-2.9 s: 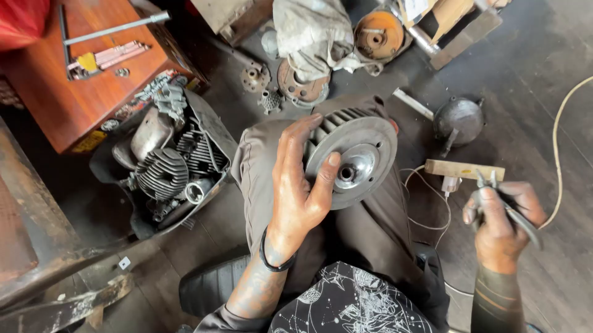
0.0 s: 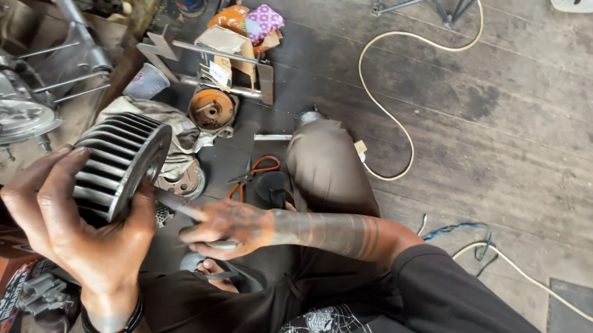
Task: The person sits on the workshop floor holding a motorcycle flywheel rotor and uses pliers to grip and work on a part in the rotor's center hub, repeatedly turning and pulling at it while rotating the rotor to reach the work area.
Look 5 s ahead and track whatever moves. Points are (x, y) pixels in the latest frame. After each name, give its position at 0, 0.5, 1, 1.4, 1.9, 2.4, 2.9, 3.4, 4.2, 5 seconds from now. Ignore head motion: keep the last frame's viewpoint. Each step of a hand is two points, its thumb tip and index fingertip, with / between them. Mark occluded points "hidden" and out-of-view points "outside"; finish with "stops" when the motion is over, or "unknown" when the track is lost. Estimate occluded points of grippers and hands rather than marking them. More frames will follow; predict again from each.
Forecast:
finned metal flywheel rotor: (120, 168) (124, 162) (87, 154) (78, 157) (90, 217) (141, 156) (185, 133) (217, 157) (212, 165) (214, 167)
gray-handled pliers: (199, 231) (207, 217) (236, 195) (266, 108) (271, 103) (255, 106) (294, 75) (292, 156) (267, 180) (267, 178)
left hand: (132, 185)/(83, 153) (134, 181)/(67, 147) (101, 173)/outside (60, 185)/outside (105, 243)/outside (110, 173)/(93, 144) (157, 141)/(147, 127) (220, 162)/(172, 133) (183, 165)/(163, 138) (187, 169)/(167, 141)
right hand: (200, 243)/(195, 239) (203, 222)/(189, 218) (212, 218)/(224, 210) (261, 98)/(262, 88) (262, 94)/(263, 86) (232, 104)/(243, 100) (263, 58)/(275, 55) (272, 156)/(267, 148) (250, 176)/(247, 174) (248, 174)/(244, 171)

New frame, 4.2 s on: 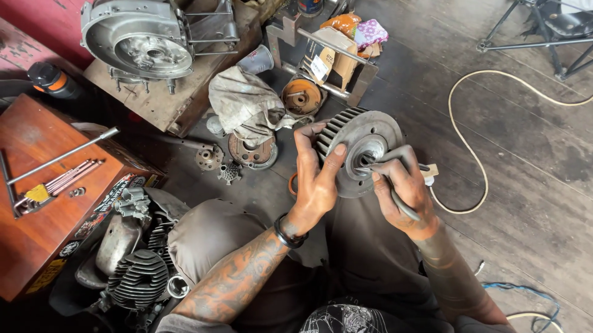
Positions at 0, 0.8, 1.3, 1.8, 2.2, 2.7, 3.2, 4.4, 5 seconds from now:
gray-handled pliers: (391, 180) (394, 177) (404, 175) (412, 185) (432, 182) (486, 186) (447, 178) (413, 178) (400, 170)
left hand: (347, 144)/(327, 123) (349, 147)/(330, 126) (351, 145)/(331, 123) (344, 149)/(326, 130) (341, 147)/(323, 131) (343, 147)/(324, 125) (352, 142)/(330, 119) (354, 147)/(339, 117) (353, 147)/(336, 118)
right hand: (377, 172)/(374, 170) (378, 170)/(375, 167) (379, 169)/(391, 157) (413, 167)/(405, 168) (447, 166)/(437, 165) (505, 181)/(487, 176) (426, 183)/(447, 150) (394, 185)/(402, 164) (384, 173)/(387, 161)

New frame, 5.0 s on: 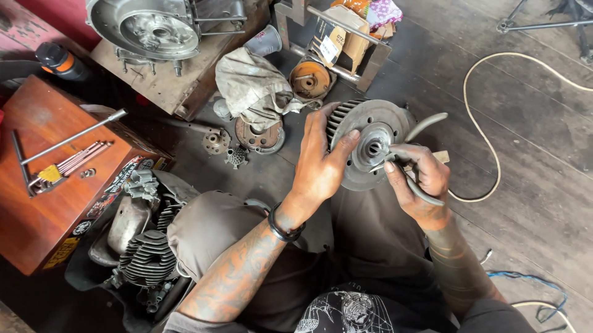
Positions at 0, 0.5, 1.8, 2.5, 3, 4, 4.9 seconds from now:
gray-handled pliers: (406, 158) (397, 156) (394, 161) (392, 159) (391, 158) (397, 158) (392, 157)
right hand: (388, 161)/(392, 149) (387, 153)/(377, 146) (385, 160)/(374, 154) (384, 159)/(374, 155) (383, 159)/(373, 154) (380, 164)/(378, 154) (374, 168)/(370, 157)

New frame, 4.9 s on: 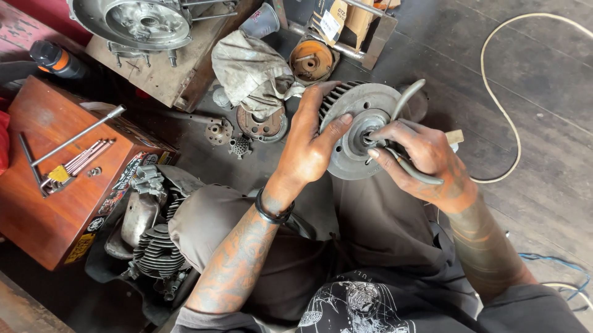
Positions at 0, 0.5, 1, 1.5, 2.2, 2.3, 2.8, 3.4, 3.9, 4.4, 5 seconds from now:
finned metal flywheel rotor: (365, 130) (365, 131) (364, 132) (372, 134) (370, 133) (369, 134) (372, 133) stops
gray-handled pliers: (392, 139) (391, 143) (396, 142) (419, 136) (405, 139) (400, 139) (404, 140) (404, 151) (405, 148) (407, 144) (395, 154)
left hand: (350, 118)/(341, 83) (352, 119)/(342, 82) (352, 119)/(339, 83) (360, 122)/(338, 92) (357, 122)/(336, 92) (357, 122)/(336, 92) (360, 123)/(341, 93) (363, 126)/(350, 94) (360, 126)/(347, 95) stops
right hand: (374, 151)/(368, 139) (378, 151)/(368, 140) (381, 147)/(378, 137) (405, 133)/(396, 130) (397, 136)/(387, 136) (393, 138)/(384, 138) (393, 140)/(387, 140) (391, 144)/(390, 148) (387, 150)/(387, 151) (387, 147)/(388, 146) (381, 156)/(382, 153)

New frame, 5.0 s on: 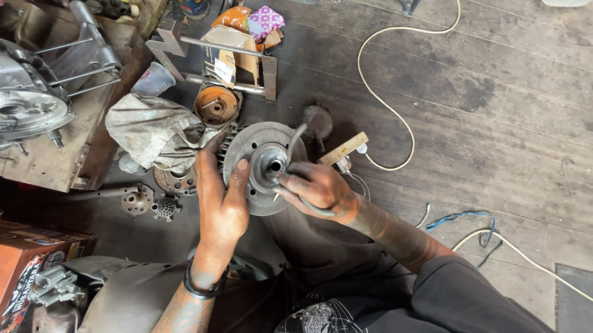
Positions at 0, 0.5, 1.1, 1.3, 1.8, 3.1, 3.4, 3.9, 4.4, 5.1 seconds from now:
finned metal flywheel rotor: (264, 167) (262, 168) (262, 165) (262, 162) (260, 160) (257, 161) (254, 161) (254, 165) stops
gray-handled pliers: (294, 176) (292, 172) (297, 164) (303, 160) (299, 160) (300, 158) (295, 162) (295, 168) stops
left hand: (245, 163)/(226, 134) (243, 163)/(225, 135) (253, 164)/(221, 132) (252, 159)/(218, 126) (247, 156)/(218, 123) (247, 157)/(217, 125) (244, 156)/(214, 125) stops
right hand: (281, 182)/(281, 178) (278, 183)/(281, 181) (283, 176)/(286, 171) (283, 174)/(286, 168) (283, 169)/(285, 164) (281, 166)/(288, 166) (279, 167)/(285, 166) (281, 167)/(290, 171) stops

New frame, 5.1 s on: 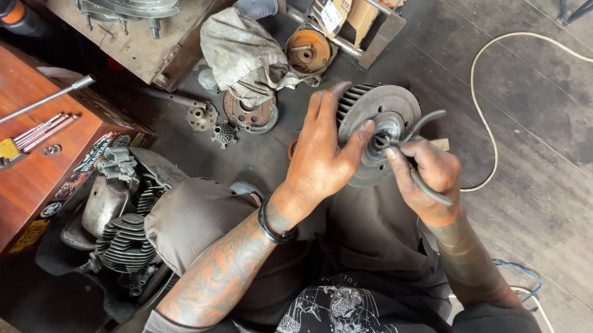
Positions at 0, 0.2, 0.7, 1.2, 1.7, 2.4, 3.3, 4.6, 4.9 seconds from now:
finned metal flywheel rotor: (377, 133) (377, 133) (376, 135) (378, 135) (379, 133) (380, 135) (380, 134) (386, 137) (388, 137)
gray-handled pliers: (409, 153) (409, 152) (408, 154) (411, 153) (415, 148) (416, 149) (414, 149) (504, 142) (489, 148)
left hand: (371, 125)/(350, 82) (370, 125)/(348, 82) (370, 126)/(349, 83) (370, 125)/(349, 82) (372, 125)/(351, 82) (373, 126)/(354, 82) (374, 124)/(354, 81) (376, 128)/(361, 85) (375, 129)/(366, 85)
right hand: (393, 144)/(401, 155) (392, 144)/(401, 155) (393, 145)/(402, 157) (397, 143)/(405, 154) (399, 140)/(408, 153) (399, 141)/(409, 154) (400, 142)/(410, 155) (500, 138)/(503, 130) (479, 147)/(485, 136)

